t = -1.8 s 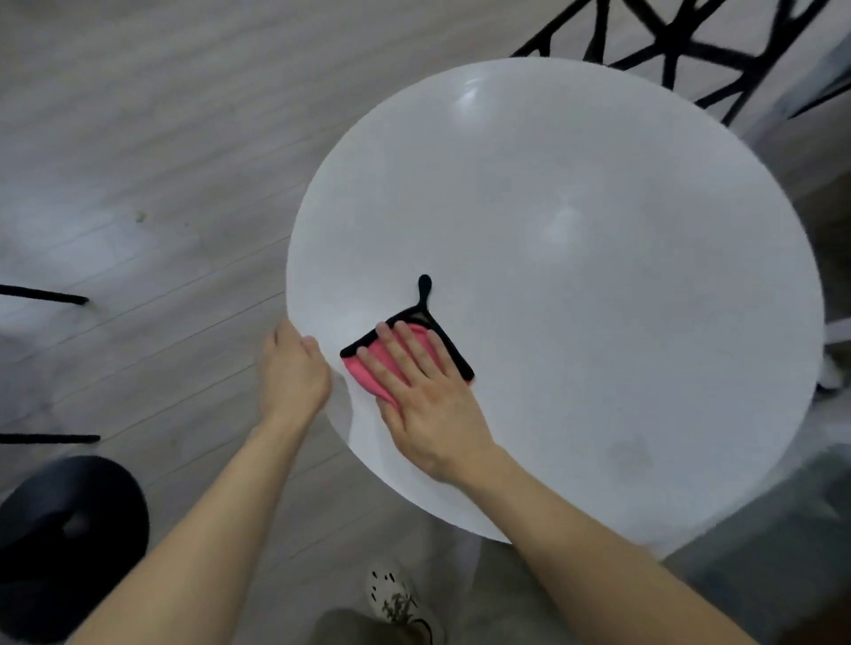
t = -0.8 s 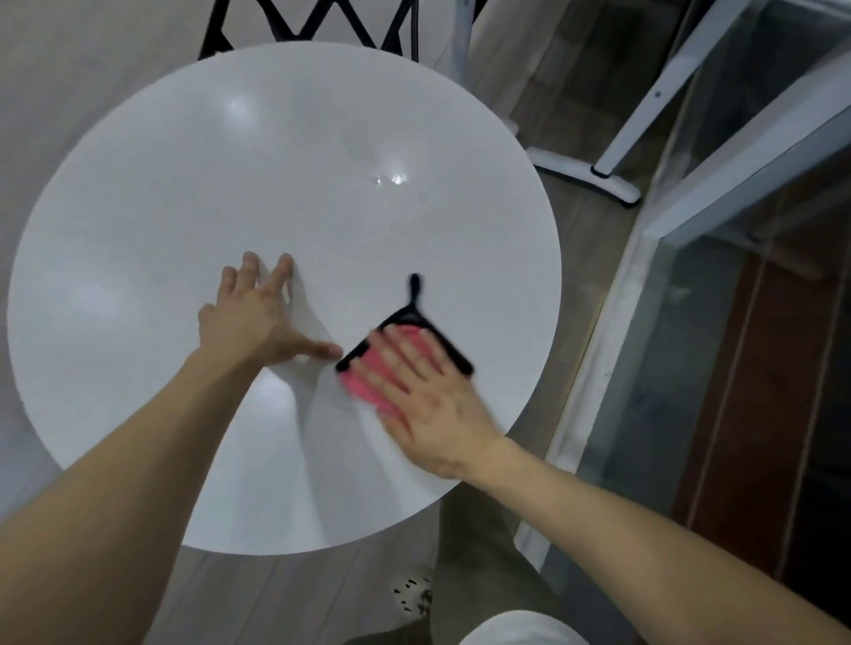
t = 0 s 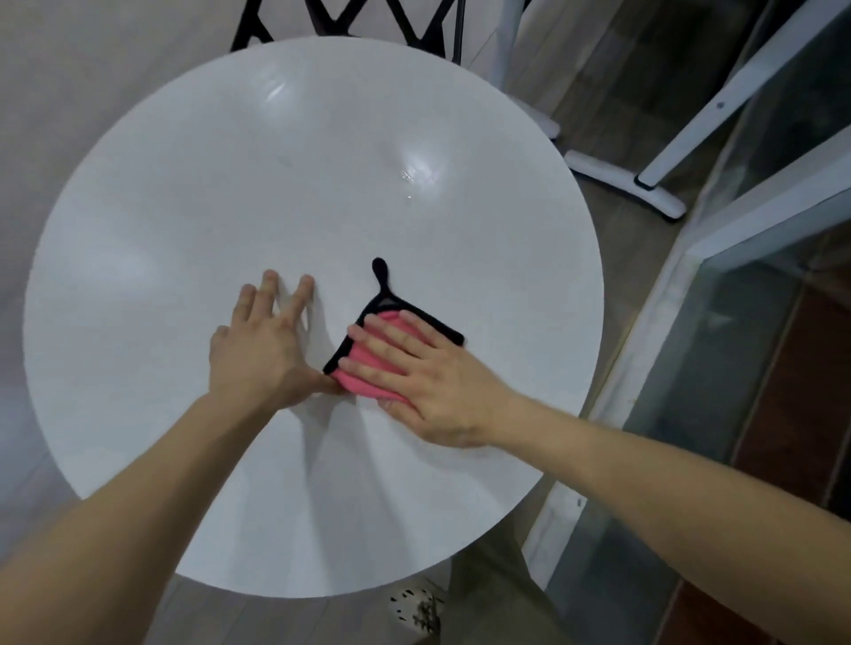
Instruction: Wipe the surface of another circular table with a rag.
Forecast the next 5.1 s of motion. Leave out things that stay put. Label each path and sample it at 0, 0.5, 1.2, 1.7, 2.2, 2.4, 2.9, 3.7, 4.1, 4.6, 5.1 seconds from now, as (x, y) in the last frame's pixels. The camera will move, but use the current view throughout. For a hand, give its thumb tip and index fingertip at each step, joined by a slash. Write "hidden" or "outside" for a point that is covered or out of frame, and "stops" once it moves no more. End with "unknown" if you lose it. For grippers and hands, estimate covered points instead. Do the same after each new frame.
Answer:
pink rag with black trim: (388, 350) (359, 273) (369, 126) (343, 63) (350, 69) (336, 112) (335, 82) (376, 144) (347, 315) (292, 341) (141, 344)
left hand: (369, 385)/(310, 263) (357, 374)/(297, 259) (305, 339)/(258, 208) (305, 332)/(241, 209) (306, 331)/(235, 209) (305, 335)/(233, 212) (304, 333)/(236, 209) (302, 342)/(243, 221) (265, 331)/(253, 235) (279, 309)/(276, 302) (155, 325)/(143, 298)
right hand: (379, 400)/(343, 360) (342, 312)/(317, 267) (346, 159)/(332, 111) (322, 86)/(310, 46) (339, 103)/(312, 66) (323, 146)/(301, 104) (325, 110)/(300, 76) (360, 171)/(347, 136) (332, 341)/(316, 309) (293, 345)/(298, 379) outside/(159, 624)

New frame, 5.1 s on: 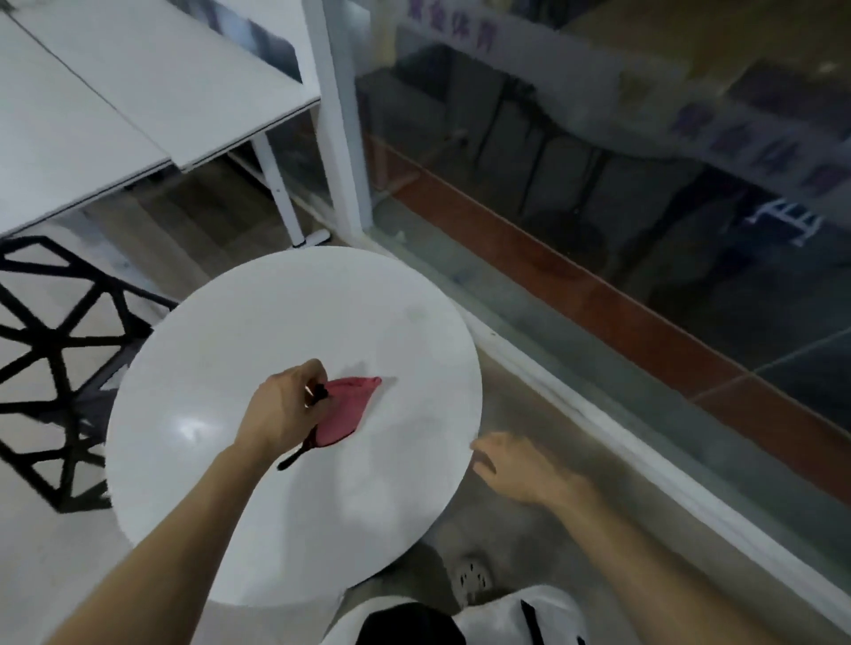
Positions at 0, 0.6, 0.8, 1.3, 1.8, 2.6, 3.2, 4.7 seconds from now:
pink rag with black trim: (338, 408) (234, 561) (186, 640) outside (83, 601) (57, 562) (124, 526) (146, 554)
left hand: (330, 401)/(317, 394) (240, 534)/(245, 536) (179, 617)/(172, 627) outside (70, 509)/(92, 512) (113, 444)/(159, 469) (110, 452)/(152, 488) (115, 448)/(144, 492)
right hand: (479, 458)/(479, 454) (313, 629)/(348, 574) outside/(308, 616) outside (75, 608)/(116, 594) (75, 570)/(77, 571) (117, 543)/(134, 544) (138, 556)/(147, 571)

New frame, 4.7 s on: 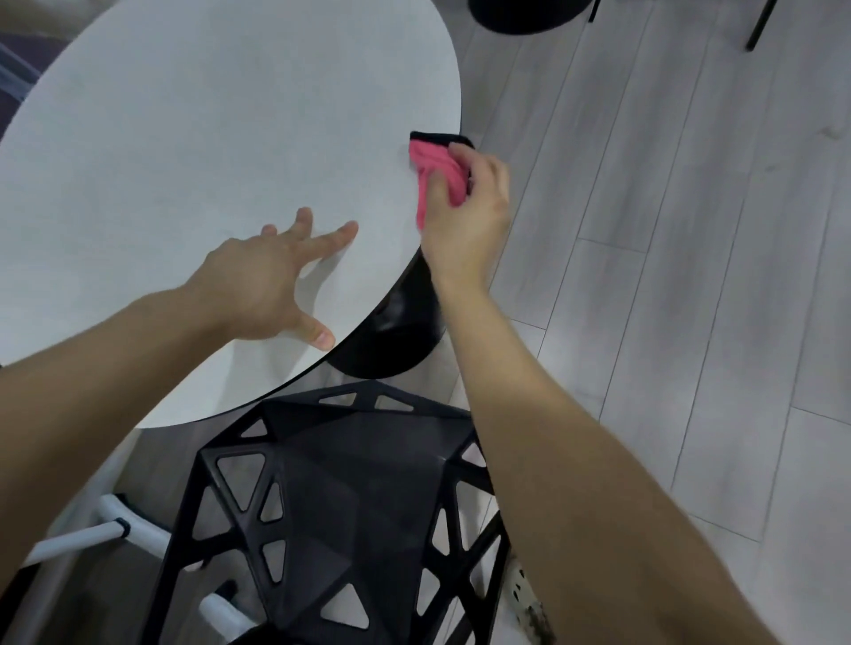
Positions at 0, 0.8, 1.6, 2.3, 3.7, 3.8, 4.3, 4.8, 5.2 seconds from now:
pink rag with black trim: (439, 173) (404, 237) (439, 68) (446, 91) outside outside outside outside outside
left hand: (346, 345)/(363, 208) (331, 345)/(349, 212) (352, 102)/(341, 69) (345, 109)/(339, 82) (258, 6)/outside (260, 9)/(242, 0) outside outside (129, 33)/(106, 61)
right hand: (444, 175)/(453, 152) (404, 228)/(416, 201) (438, 68)/(441, 40) (445, 98)/(442, 63) outside outside outside outside outside

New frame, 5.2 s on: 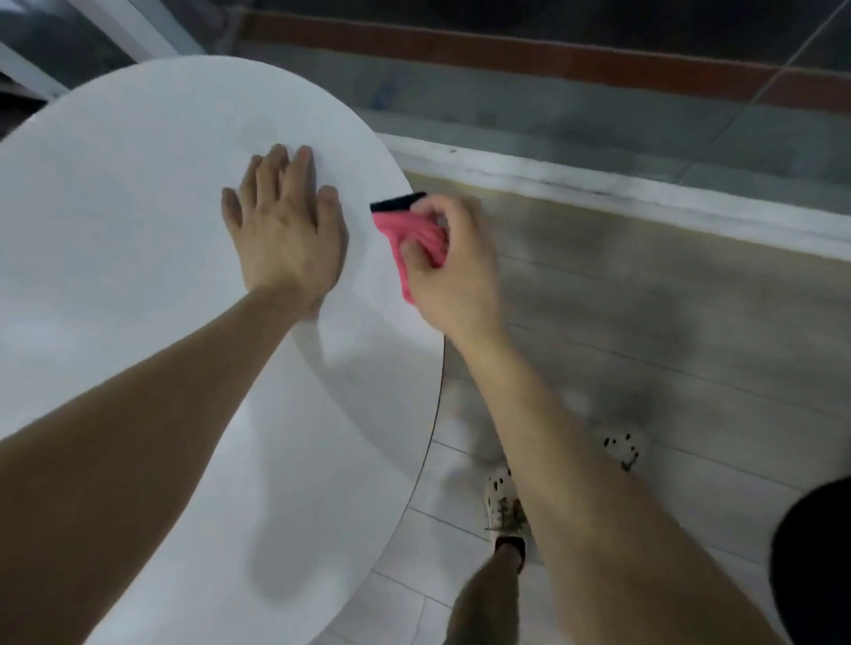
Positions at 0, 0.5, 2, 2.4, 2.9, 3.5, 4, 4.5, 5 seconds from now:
pink rag with black trim: (410, 239) (382, 178) (298, 84) (159, 69) (27, 135) (20, 137) (26, 138) (77, 100) outside
left hand: (320, 187)/(300, 154) (317, 198)/(296, 159) (120, 116)/(93, 128) (124, 127)/(87, 129) (130, 137)/(88, 142) (129, 134)/(87, 143) (140, 136)/(84, 140) outside outside
right hand: (409, 239)/(415, 204) (378, 182)/(377, 148) (289, 86)/(279, 71) (166, 69)/(143, 61) (33, 123)/(11, 131) (23, 128)/outside (35, 133)/(13, 142) (84, 102)/(59, 105) outside

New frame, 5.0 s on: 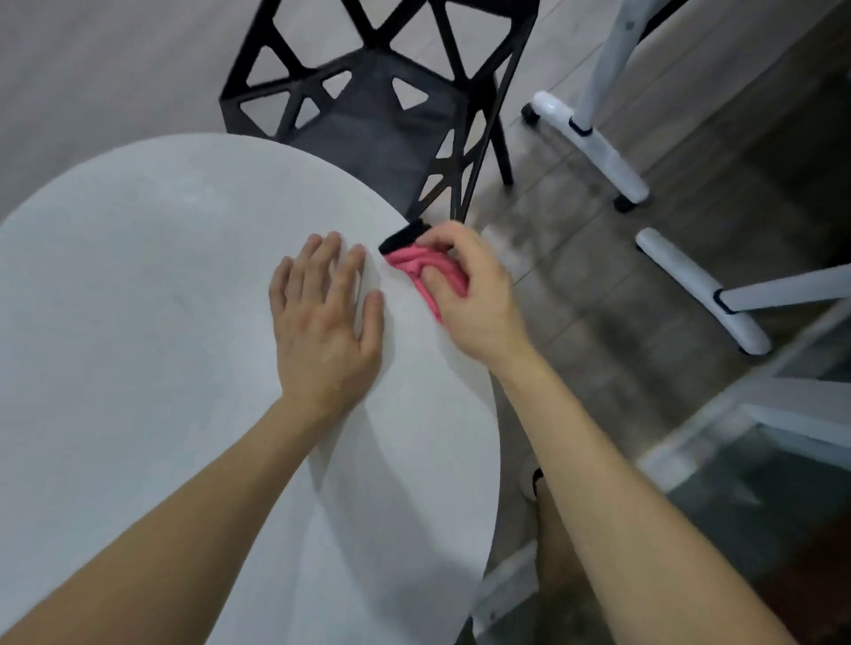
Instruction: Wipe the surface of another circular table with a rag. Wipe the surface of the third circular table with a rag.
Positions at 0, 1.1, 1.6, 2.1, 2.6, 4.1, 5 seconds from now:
pink rag with black trim: (424, 265) (304, 169) (332, 171) (80, 174) (274, 152) (70, 570) outside
left hand: (365, 288)/(347, 246) (273, 245)/(157, 196) (279, 240)/(149, 202) (270, 236)/(142, 199) (277, 240)/(150, 201) (71, 551)/(21, 591) outside
right hand: (435, 276)/(422, 252) (316, 178)/(286, 161) (343, 182)/(308, 154) (89, 167)/(67, 172) (284, 154)/(256, 136) (422, 408)/(409, 371) outside

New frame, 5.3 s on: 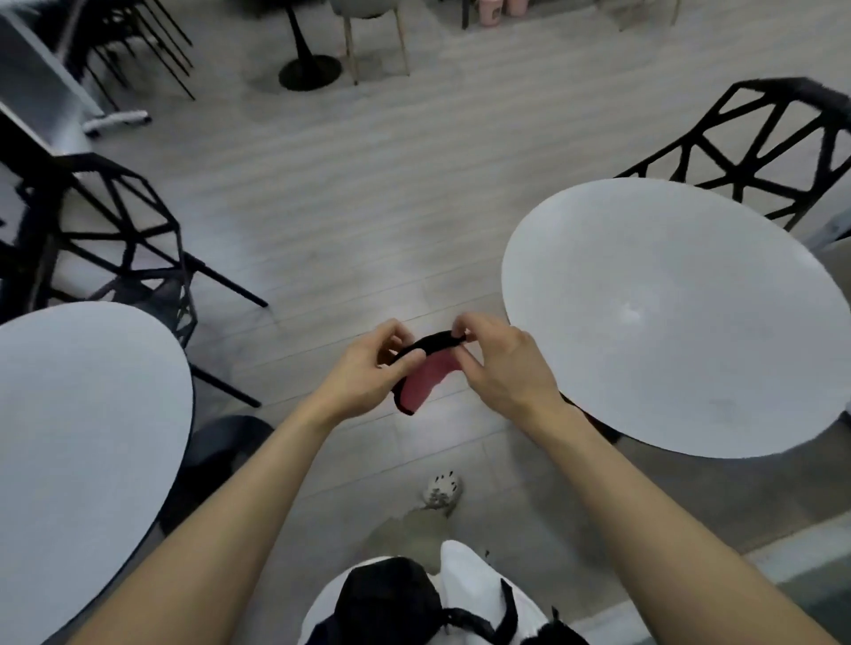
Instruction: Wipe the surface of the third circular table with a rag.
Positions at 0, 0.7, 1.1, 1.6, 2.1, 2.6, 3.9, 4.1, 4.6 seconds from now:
pink rag with black trim: (425, 370) (69, 453) outside outside outside outside outside outside outside
left hand: (424, 352)/(413, 353) (65, 435)/(69, 412) outside outside outside outside outside outside outside
right hand: (459, 348)/(456, 339) (140, 424)/(106, 406) outside/(14, 498) outside outside outside outside outside outside

